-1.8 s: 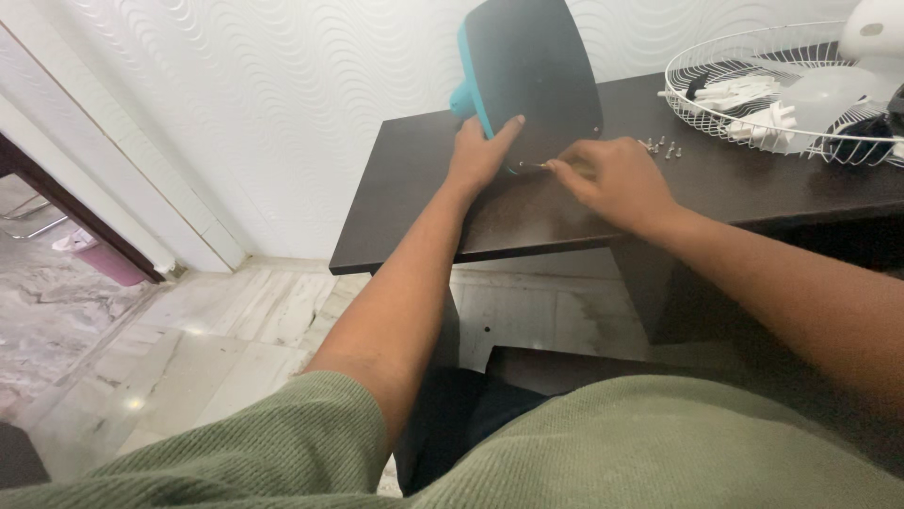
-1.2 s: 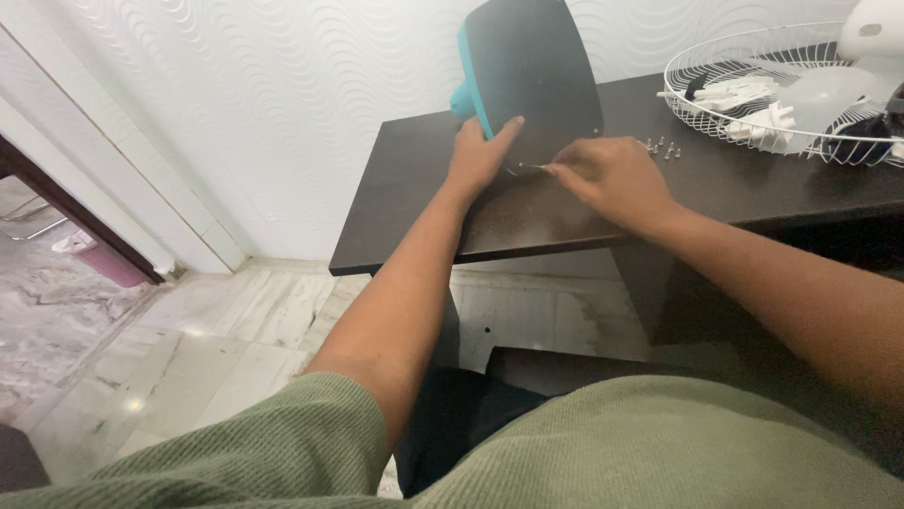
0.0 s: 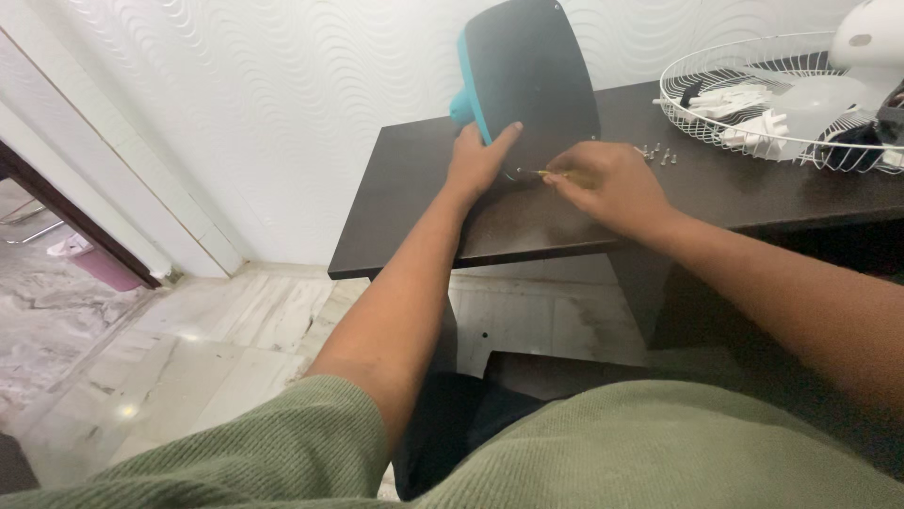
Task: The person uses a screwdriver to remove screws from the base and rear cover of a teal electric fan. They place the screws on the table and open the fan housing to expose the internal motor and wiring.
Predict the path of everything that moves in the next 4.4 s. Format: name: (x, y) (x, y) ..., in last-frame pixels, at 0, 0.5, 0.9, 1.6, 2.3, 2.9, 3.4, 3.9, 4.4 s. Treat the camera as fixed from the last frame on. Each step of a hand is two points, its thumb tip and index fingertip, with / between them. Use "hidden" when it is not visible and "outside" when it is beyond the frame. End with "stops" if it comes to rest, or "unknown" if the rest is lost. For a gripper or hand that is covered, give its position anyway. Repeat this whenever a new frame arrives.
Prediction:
yellow-handled screwdriver: (554, 174) (553, 174) (555, 176) (560, 176) (555, 173) (555, 176) (570, 163) (562, 175) (564, 176)
left hand: (516, 126)/(510, 126) (514, 125)/(508, 126) (515, 126)/(509, 127) (516, 127)/(511, 127) (514, 126)/(507, 124) (515, 127)/(508, 129) (516, 125)/(514, 127) (528, 129)/(524, 143) (529, 129)/(525, 143)
right hand: (548, 179)/(553, 171) (552, 188)/(552, 172) (551, 187)/(554, 171) (553, 187)/(554, 172) (550, 176)/(549, 170) (552, 184)/(554, 173) (566, 172)/(568, 156) (546, 184)/(558, 175) (548, 186)/(561, 176)

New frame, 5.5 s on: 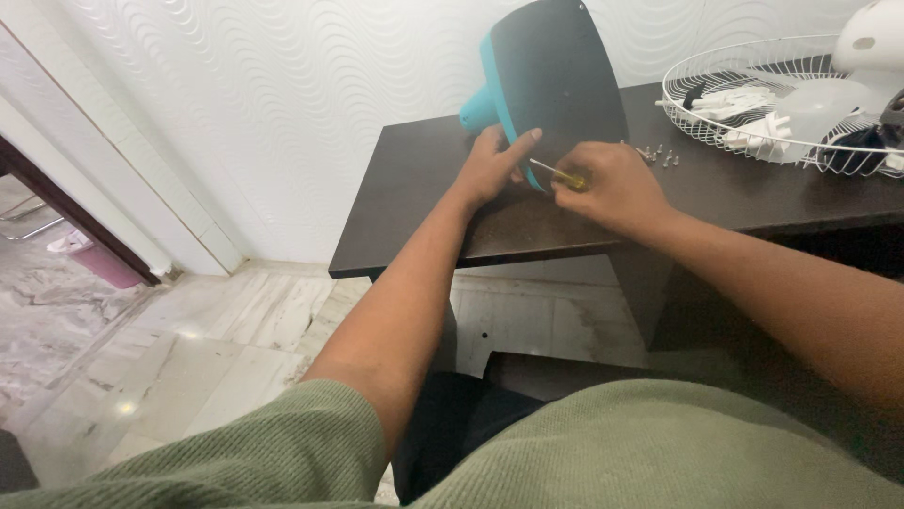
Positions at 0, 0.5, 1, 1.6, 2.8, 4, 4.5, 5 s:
teal fan base with black bottom plate: (549, 92) (531, 90) (498, 85) (522, 83) (538, 89) stops
yellow-handled screwdriver: (562, 175) (596, 144) (668, 142) (655, 157) (643, 139) (569, 163) (569, 166) (563, 167)
left hand: (536, 134)/(532, 142) (499, 112)/(497, 128) (455, 108)/(432, 120) (483, 107)/(449, 96) (510, 127)/(495, 113) (520, 145)/(515, 126) (523, 146)/(518, 136) (525, 147)/(519, 138)
right hand: (558, 190)/(563, 178) (581, 156)/(580, 138) (643, 158)/(648, 151) (645, 175)/(646, 164) (647, 148)/(648, 133) (566, 171)/(564, 160) (563, 173)/(562, 164) (559, 170)/(571, 169)

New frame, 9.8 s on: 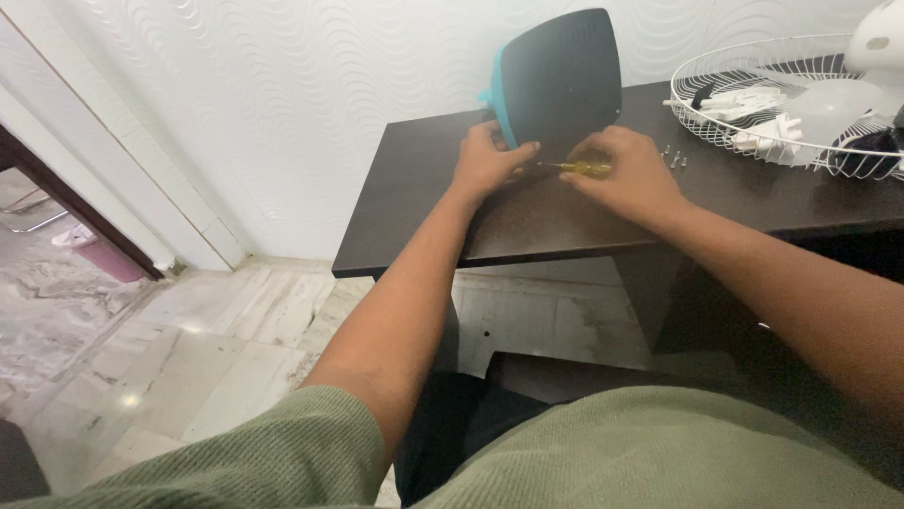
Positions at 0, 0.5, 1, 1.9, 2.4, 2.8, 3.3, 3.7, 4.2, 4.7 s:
teal fan base with black bottom plate: (555, 86) (555, 87) (557, 86) (557, 86) (556, 86) (557, 86) (559, 86) (563, 88) (561, 88) (527, 94)
yellow-handled screwdriver: (578, 167) (579, 168) (581, 168) (580, 168) (580, 169) (577, 168) (577, 144) (566, 145) (569, 139) (690, 128)
small silver screw: (540, 164) (540, 165) (541, 163) (541, 162) (541, 163) (542, 162) (543, 163) (576, 159) (618, 154) (664, 148)
left hand: (535, 144)/(526, 136) (534, 145)/(526, 135) (537, 144)/(528, 132) (536, 144)/(527, 134) (536, 144)/(528, 134) (536, 144)/(528, 133) (539, 141)/(529, 130) (543, 135)/(535, 129) (536, 137)/(531, 128) (477, 110)/(467, 110)
right hand: (570, 179)/(577, 160) (569, 176)/(575, 161) (570, 171)/(579, 162) (573, 179)/(576, 166) (575, 180)/(574, 170) (571, 171)/(576, 166) (569, 171)/(587, 163) (550, 173)/(564, 152) (564, 165)/(575, 158) (669, 152)/(668, 145)

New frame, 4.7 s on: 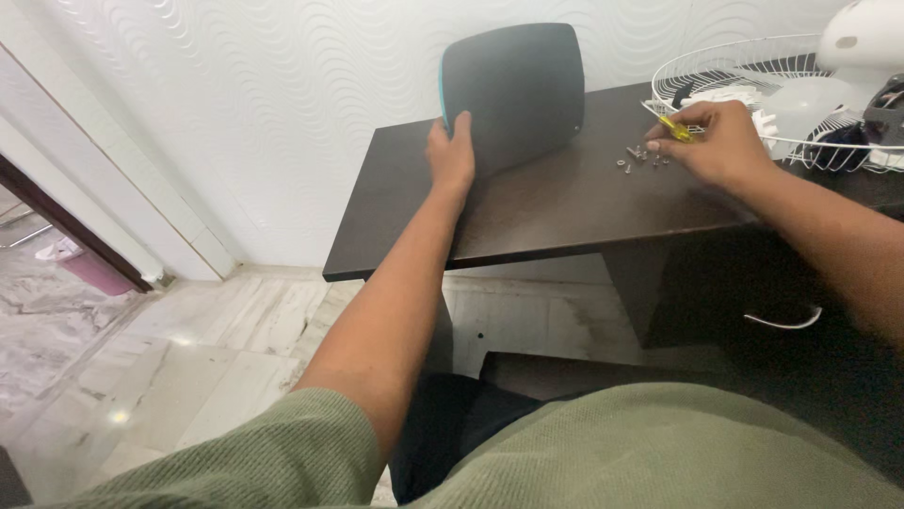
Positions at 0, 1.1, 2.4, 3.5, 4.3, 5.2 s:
teal fan base with black bottom plate: (513, 96) (489, 88) (477, 85) (476, 82) (491, 82) (491, 77)
yellow-handled screwdriver: (671, 126) (653, 144) (552, 121) (554, 157) stops
small silver screw: (576, 127) (576, 127) (576, 127) (576, 127) (524, 165) (521, 163)
left hand: (464, 114)/(454, 114) (435, 93)/(393, 90) (462, 124)/(422, 137) (491, 128)/(463, 121) (507, 135)/(485, 132) (511, 147)/(495, 133)
right hand: (652, 150)/(651, 142) (638, 156)/(643, 144) (547, 139)/(533, 124) (551, 166)/(555, 145) (556, 173)/(547, 158) (553, 175)/(547, 160)

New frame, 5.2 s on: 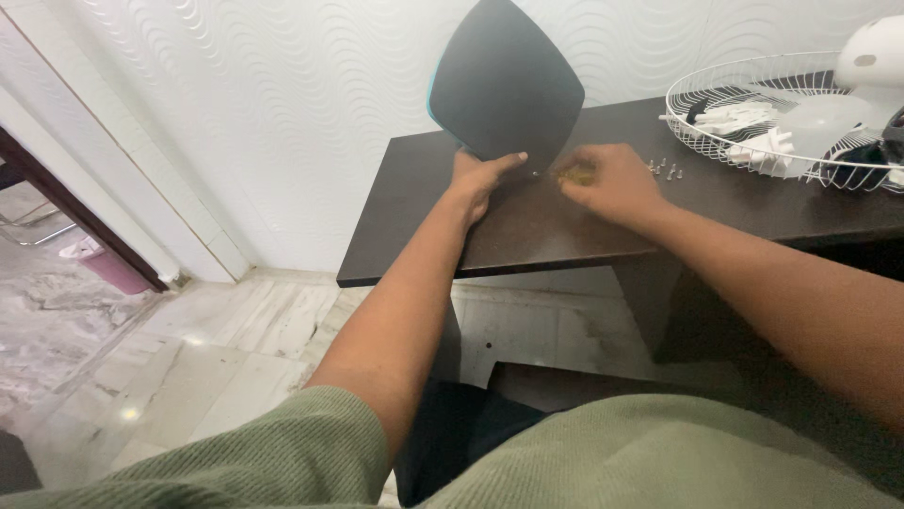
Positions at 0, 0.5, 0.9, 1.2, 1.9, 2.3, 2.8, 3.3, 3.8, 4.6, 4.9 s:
teal fan base with black bottom plate: (506, 88) (506, 84) (533, 85) (524, 85) (518, 86) (517, 88) (520, 86) stops

